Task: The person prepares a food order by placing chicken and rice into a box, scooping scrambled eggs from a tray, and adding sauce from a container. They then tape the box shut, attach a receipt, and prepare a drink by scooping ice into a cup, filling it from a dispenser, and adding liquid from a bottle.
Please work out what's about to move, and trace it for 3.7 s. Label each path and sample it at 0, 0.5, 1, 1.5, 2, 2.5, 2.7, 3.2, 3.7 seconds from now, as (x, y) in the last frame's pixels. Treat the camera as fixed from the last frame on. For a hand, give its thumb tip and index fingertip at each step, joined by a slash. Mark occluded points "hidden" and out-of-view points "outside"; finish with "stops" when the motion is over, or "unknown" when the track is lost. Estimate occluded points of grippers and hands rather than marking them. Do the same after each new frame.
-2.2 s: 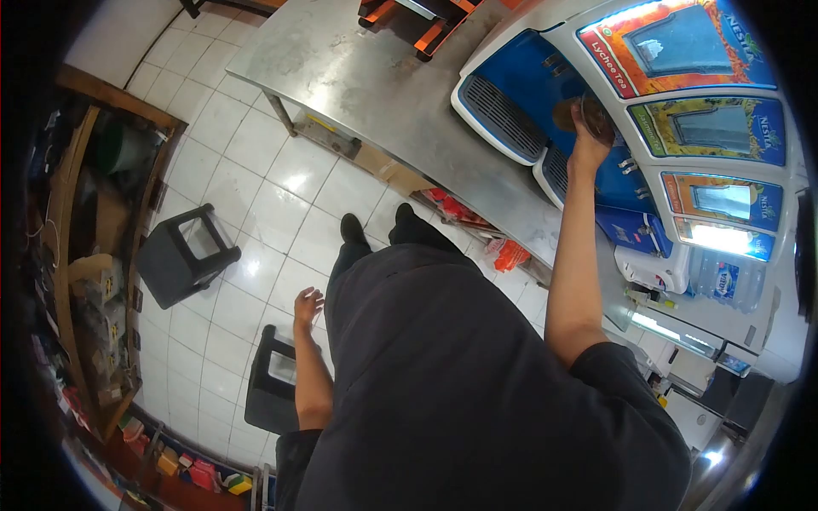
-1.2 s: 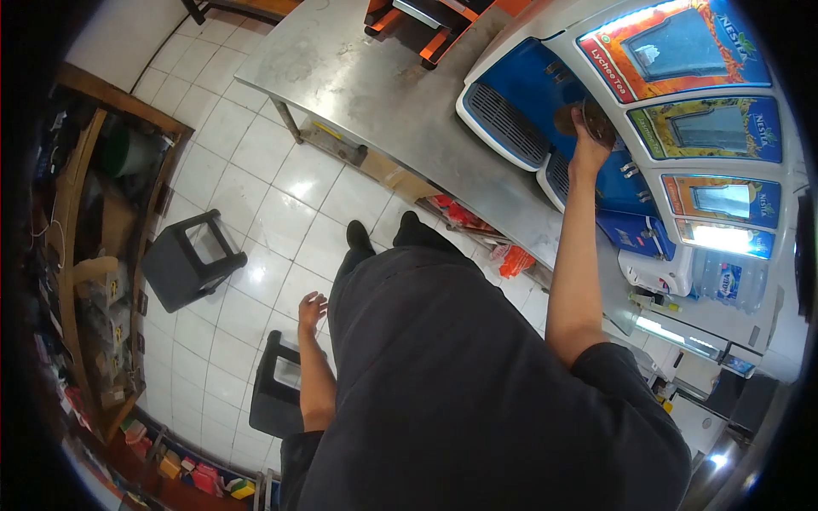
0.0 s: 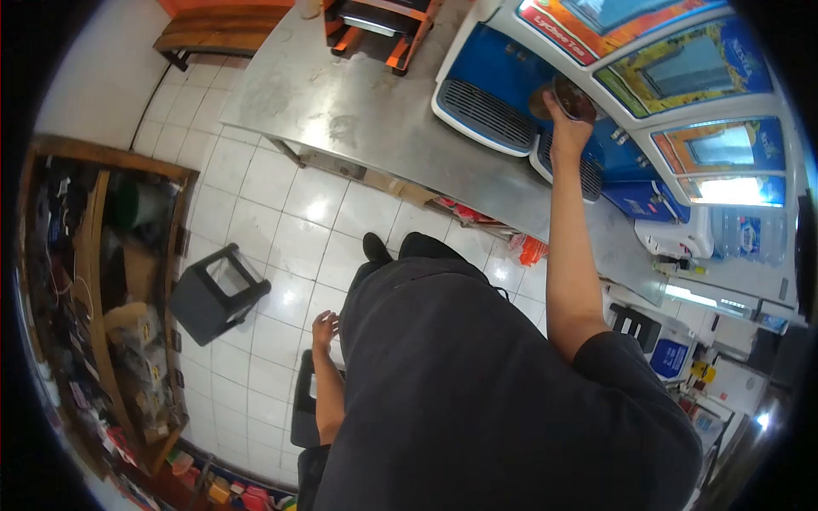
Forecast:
clear plastic cup of iced tea: (566, 102) (579, 163) (627, 242) (615, 233) (558, 110) (563, 98) (562, 96) (562, 101) (599, 207)
left hand: (332, 313)/(330, 309) (342, 304)/(339, 302) (419, 289)/(409, 283) (491, 332)/(481, 325) (446, 381)/(440, 379) (411, 345)/(402, 341) (412, 342)/(403, 337) (417, 362)/(414, 361) (419, 335)/(412, 331)
right hand: (545, 94)/(576, 90) (572, 165)/(597, 158) (626, 246)/(643, 240) (619, 250)/(638, 225) (556, 121)/(579, 107) (557, 100)/(585, 89) (555, 98)/(583, 87) (558, 103)/(586, 90) (605, 223)/(623, 203)

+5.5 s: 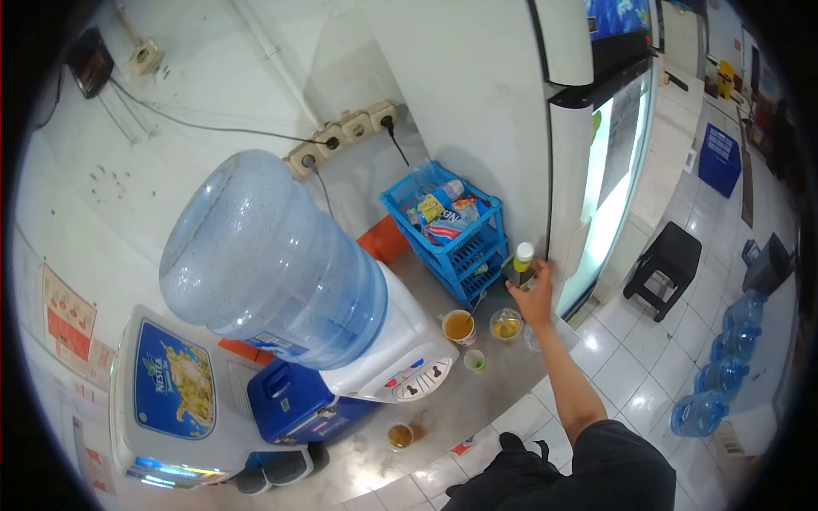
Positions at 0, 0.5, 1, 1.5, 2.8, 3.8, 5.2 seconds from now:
dark bottle with yellow-green label: (520, 268) (480, 366) (448, 433) (423, 432) (437, 436) (439, 433) (423, 443)
white bottle cap: (525, 250) (457, 335) (385, 455) (364, 447) (339, 461) (350, 481) (364, 454)
left hand: outside/(413, 510) (407, 432)/(393, 392) (387, 471)/(385, 446) (352, 448)/(341, 452) (334, 458)/(337, 466) (340, 481)/(353, 484) (366, 460)/(359, 449)
right hand: (509, 283)/(533, 261) (477, 400)/(488, 356) (452, 462)/(443, 421) (433, 450)/(422, 422) (445, 452)/(440, 430) (451, 447)/(445, 427) (426, 459)/(421, 434)

